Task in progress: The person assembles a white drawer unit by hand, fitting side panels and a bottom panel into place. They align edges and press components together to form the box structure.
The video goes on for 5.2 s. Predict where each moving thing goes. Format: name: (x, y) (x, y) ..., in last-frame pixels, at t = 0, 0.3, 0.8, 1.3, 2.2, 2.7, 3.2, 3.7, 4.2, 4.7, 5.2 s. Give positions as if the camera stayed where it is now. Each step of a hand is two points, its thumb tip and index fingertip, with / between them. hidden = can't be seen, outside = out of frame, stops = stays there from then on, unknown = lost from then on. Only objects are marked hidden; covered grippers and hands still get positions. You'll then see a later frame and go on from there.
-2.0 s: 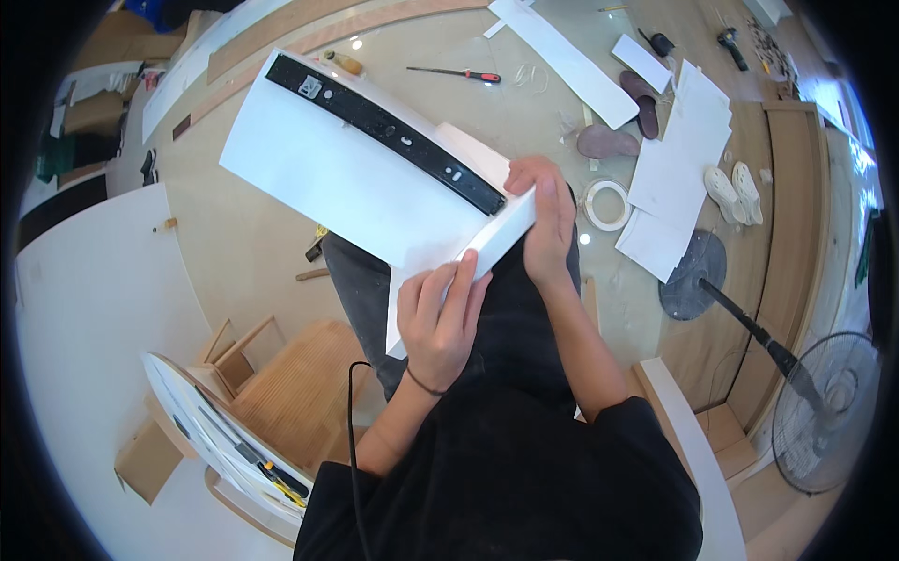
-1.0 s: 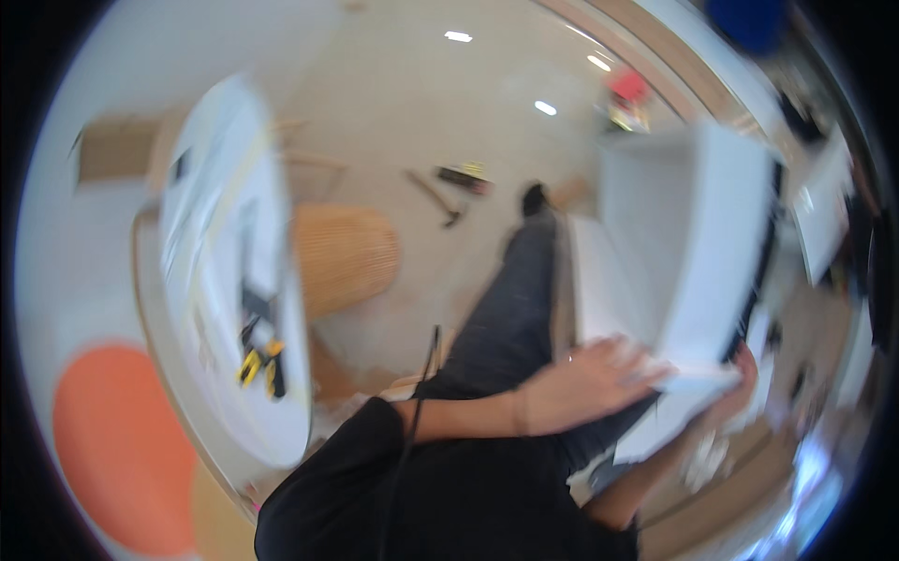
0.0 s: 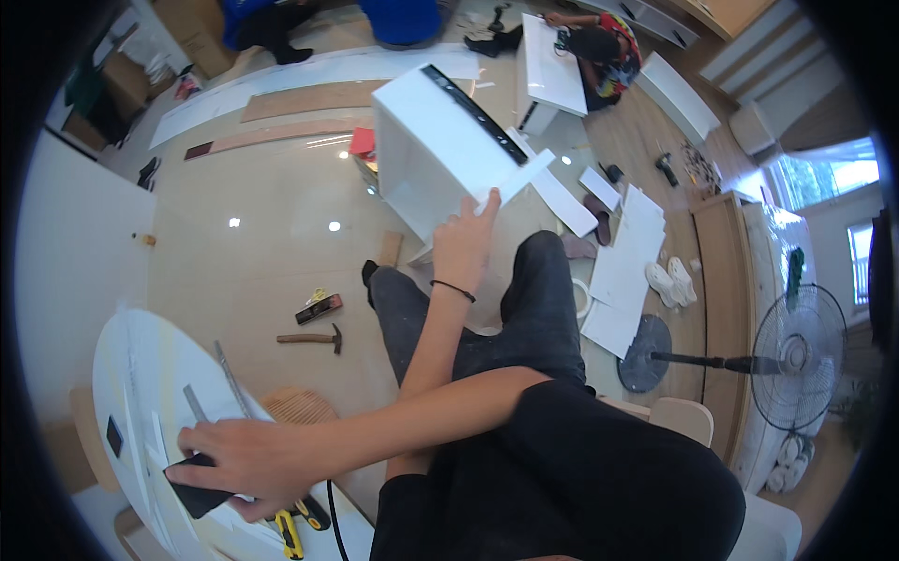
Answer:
black sanding block: (201, 484) (565, 178) (542, 172) (545, 164) (530, 188) (534, 171) (588, 135) (543, 189) (484, 236) (534, 174) (522, 280)
left hand: (480, 234)/(494, 194) (475, 224)/(496, 178) (469, 241)/(501, 194) (469, 243)/(497, 199) (461, 255)/(484, 206) (463, 252)/(484, 206) (465, 243)/(489, 204) (462, 246)/(467, 208) (451, 256)/(435, 236) (450, 238)/(431, 228) (477, 198)/(443, 163)
right hand: (250, 501)/(188, 468) (555, 191)/(555, 150) (563, 200)/(534, 158) (562, 207)/(534, 162) (549, 211)/(526, 173) (544, 204)/(520, 166) (592, 171)/(592, 134) (549, 202)/(527, 165) (494, 250)/(466, 205) (538, 191)/(535, 154) (511, 287)/(507, 273)

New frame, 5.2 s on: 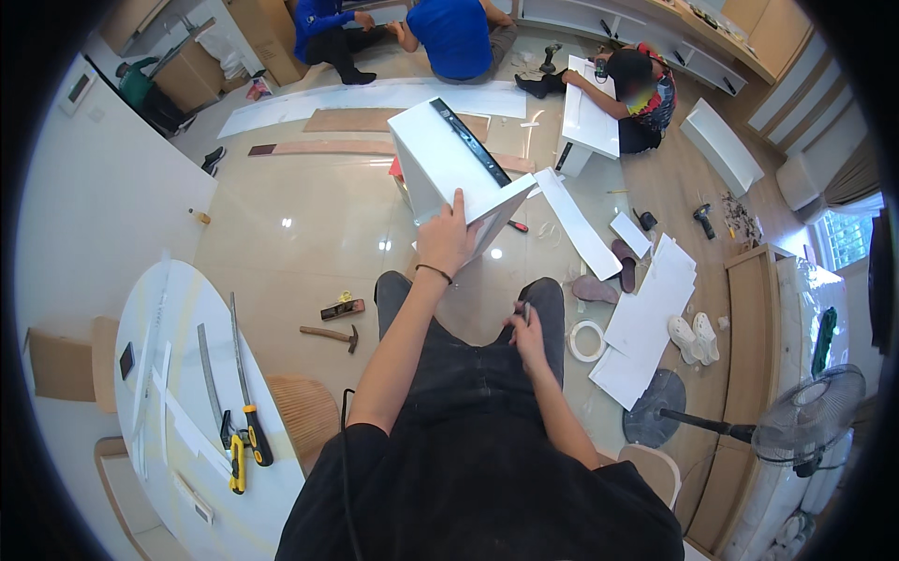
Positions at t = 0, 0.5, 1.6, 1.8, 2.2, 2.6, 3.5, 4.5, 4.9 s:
white drawer with black slide rail: (452, 168) (451, 170) (418, 191) (416, 194) (419, 197) (418, 198) (477, 237) (467, 257) (469, 256)
black sanding block: (524, 313) (531, 284) (446, 159) (445, 154) (444, 147) (428, 126) (584, 251) (540, 250) (510, 227)
left hand: (481, 226)/(454, 191) (471, 222)/(435, 188) (471, 233)/(471, 223) (478, 239)/(475, 230) (486, 244)/(481, 237) (484, 243)/(479, 233) (518, 318)/(510, 299) (472, 207)/(510, 206) (489, 213)/(519, 219)
right hand: (512, 318)/(512, 305) (521, 291)/(528, 271) (437, 173)/(454, 156) (430, 167)/(448, 149) (425, 158)/(449, 140) (414, 137)/(436, 123) (566, 246)/(583, 246) (524, 251)/(551, 240) (491, 239)/(512, 220)

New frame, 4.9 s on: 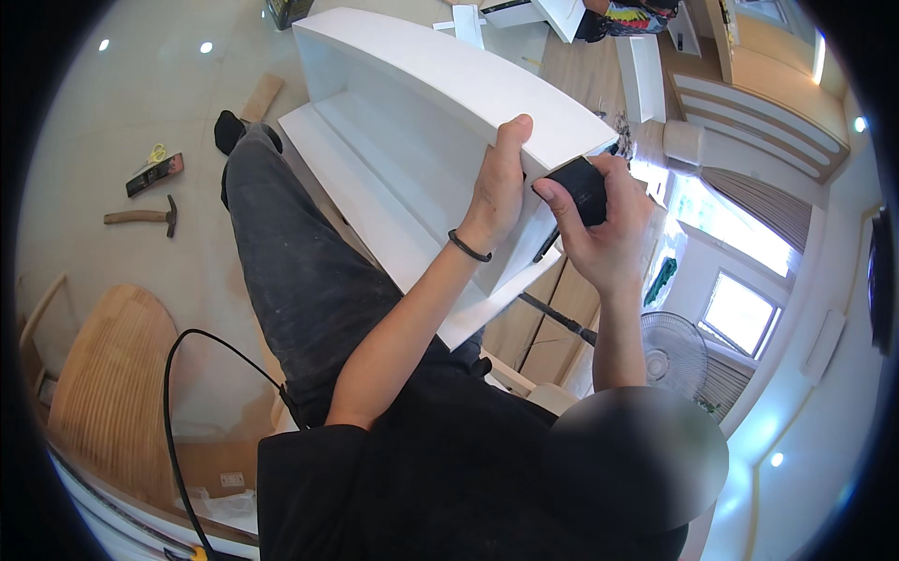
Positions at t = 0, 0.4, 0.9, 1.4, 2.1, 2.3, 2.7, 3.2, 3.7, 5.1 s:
white drawer with black slide rail: (435, 161) (440, 151) (449, 143) (447, 140) (472, 144) (482, 148) (506, 169) (497, 186) (488, 190) (486, 193)
black sanding block: (577, 192) (606, 223) (564, 187) (578, 165) (575, 168) (535, 190) (521, 164) (550, 156) (541, 154) (565, 158)
left hand: (512, 115)/(544, 140) (508, 112)/(542, 131) (503, 124)/(547, 135) (499, 133)/(526, 137) (516, 161)/(538, 144) (516, 162)/(533, 144) (483, 155)/(510, 128) (475, 150)/(507, 126) (457, 172)/(503, 125) (567, 90)/(542, 95)
right hand: (531, 188)/(575, 173) (568, 242)/(622, 182) (578, 222)/(556, 151) (586, 213)/(584, 129) (557, 218)/(583, 138) (536, 230)/(563, 136) (514, 233)/(549, 131) (535, 211)/(585, 122) (525, 211)/(578, 127) (539, 202)/(592, 147)

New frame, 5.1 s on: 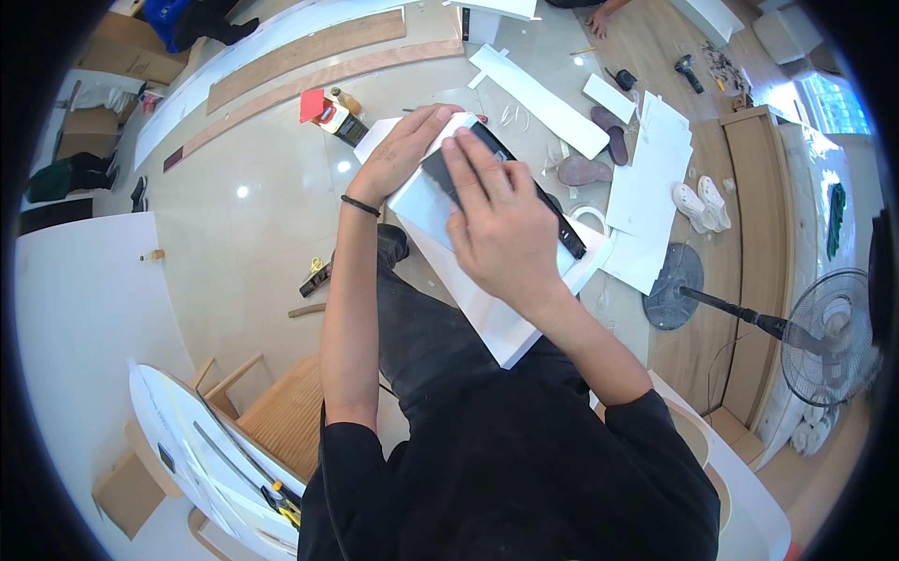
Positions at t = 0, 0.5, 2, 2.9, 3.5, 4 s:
white drawer with black slide rail: (457, 224) (461, 217) (476, 222) (414, 210) stops
black sanding block: (445, 171) (442, 151) (537, 104) (504, 112) (506, 108) (522, 85)
left hand: (447, 108)/(464, 116) (445, 120)/(467, 114) (472, 147)/(474, 110) (488, 154)/(455, 141) (493, 149)/(450, 146) (494, 152)/(451, 147)
right hand: (466, 215)/(454, 146) (459, 201)/(448, 124) (549, 112)/(496, 62) (546, 111)/(487, 99) (560, 114)/(503, 95) (577, 100)/(510, 78)

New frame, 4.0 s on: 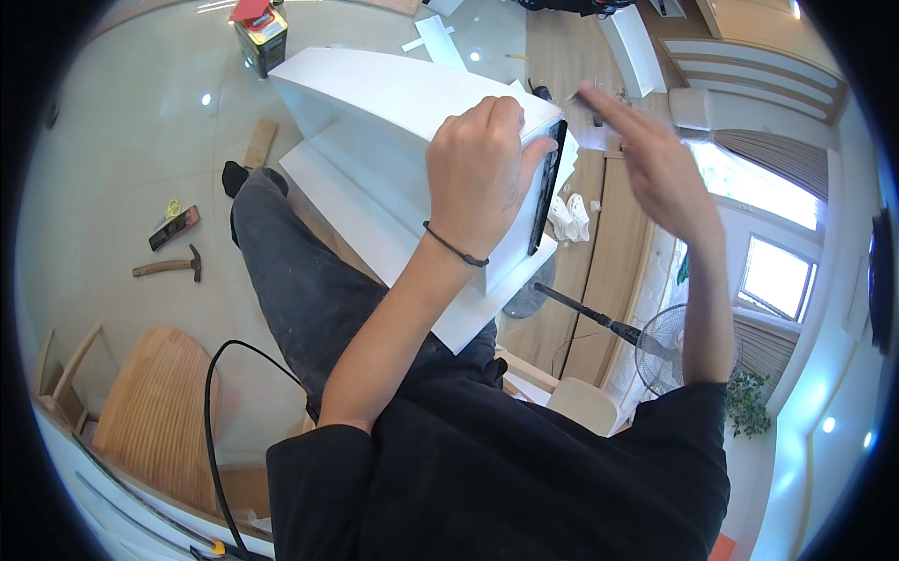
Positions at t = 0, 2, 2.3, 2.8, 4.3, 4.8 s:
white drawer with black slide rail: (414, 175) (395, 189) (403, 187) (395, 197) (411, 186) (413, 198)
black sanding block: (593, 107) (493, 162) (473, 131) (533, 155) (568, 156) (518, 164)
left hand: (551, 150)/(515, 126) (505, 194)/(442, 119) (513, 189)/(409, 108) (505, 200)/(443, 159) (463, 146)/(492, 135) (382, 158)/(413, 147)
right hand: (629, 145)/(590, 97) (518, 207)/(502, 131) (540, 186)/(479, 120) (561, 201)/(534, 139) (579, 194)/(552, 126) (566, 185)/(495, 149)

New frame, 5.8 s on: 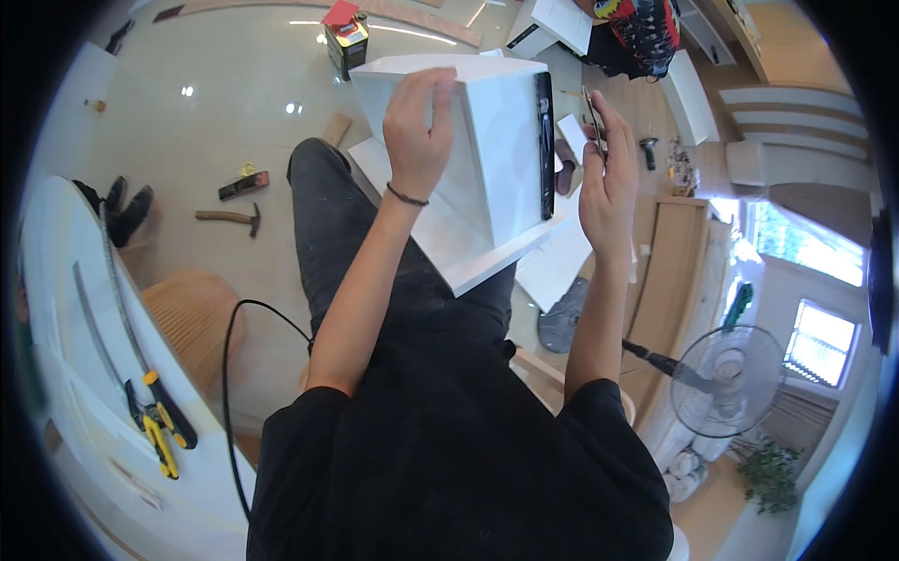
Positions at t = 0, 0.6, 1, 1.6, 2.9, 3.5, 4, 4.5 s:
white drawer with black slide rail: (464, 161) (492, 173) (506, 176) (495, 166) (469, 162) stops
black sanding block: (594, 123) (566, 236) (560, 197) (498, 70) (561, 192) (396, 193) (206, 282) (116, 390)
left hand: (473, 89)/(462, 69) (477, 63)/(476, 46) (481, 89)/(468, 58) (483, 100)/(456, 73) (504, 71)/(501, 64) unknown
right hand: (593, 151)/(596, 101) (554, 240)/(570, 220) (546, 204)/(566, 172) (514, 89)/(502, 68) (558, 193)/(580, 176) (422, 206)/(406, 138) (227, 300)/(198, 271) (199, 324)/(159, 297)

